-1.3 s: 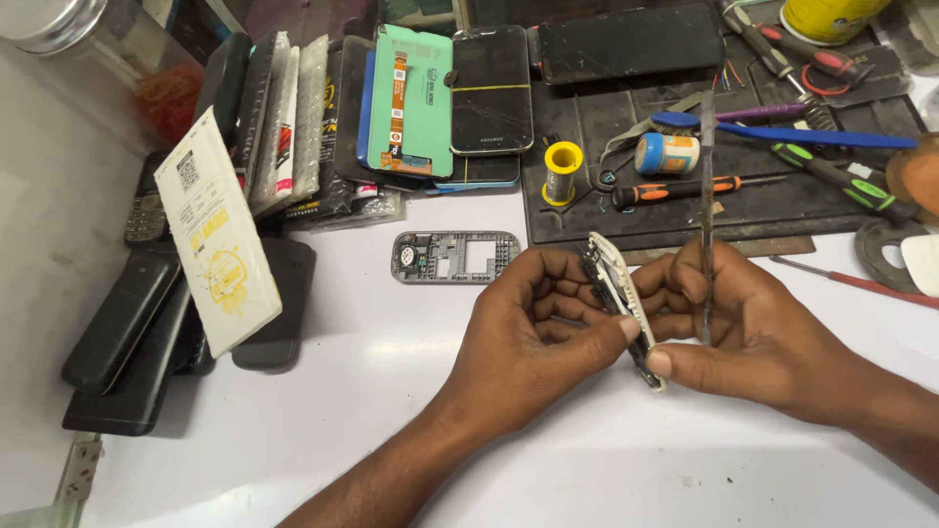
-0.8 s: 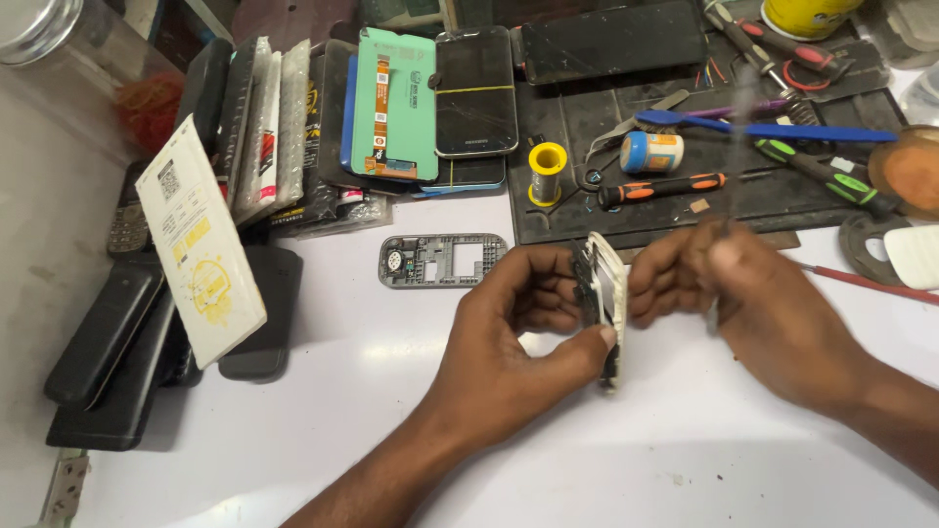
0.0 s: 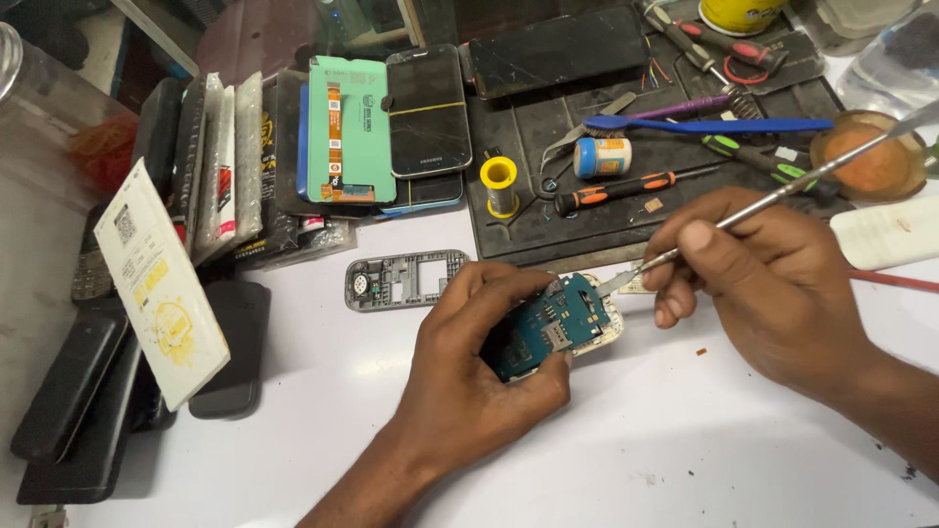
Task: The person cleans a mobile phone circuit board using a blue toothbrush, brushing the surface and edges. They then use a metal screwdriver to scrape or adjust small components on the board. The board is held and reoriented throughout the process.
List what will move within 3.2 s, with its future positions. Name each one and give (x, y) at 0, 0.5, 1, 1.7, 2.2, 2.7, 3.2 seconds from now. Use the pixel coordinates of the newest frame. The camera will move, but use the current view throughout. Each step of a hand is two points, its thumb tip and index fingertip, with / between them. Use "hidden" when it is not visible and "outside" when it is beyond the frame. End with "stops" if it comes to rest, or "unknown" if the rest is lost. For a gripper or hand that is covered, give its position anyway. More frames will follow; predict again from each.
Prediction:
long thin metal scraping tool: (766, 202) (741, 195) (725, 200) (729, 201) (746, 179) (727, 209) (711, 218)
left hand: (558, 367)/(549, 284) (554, 363)/(549, 282) (540, 360)/(546, 306) (544, 360)/(550, 305) (546, 359)/(557, 306) (540, 334)/(564, 309) (553, 344)/(569, 312)
right hand: (703, 238)/(664, 248) (691, 224)/(650, 250) (671, 230)/(636, 262) (677, 231)/(640, 269) (707, 198)/(660, 235) (667, 256)/(643, 252) (644, 285)/(629, 262)

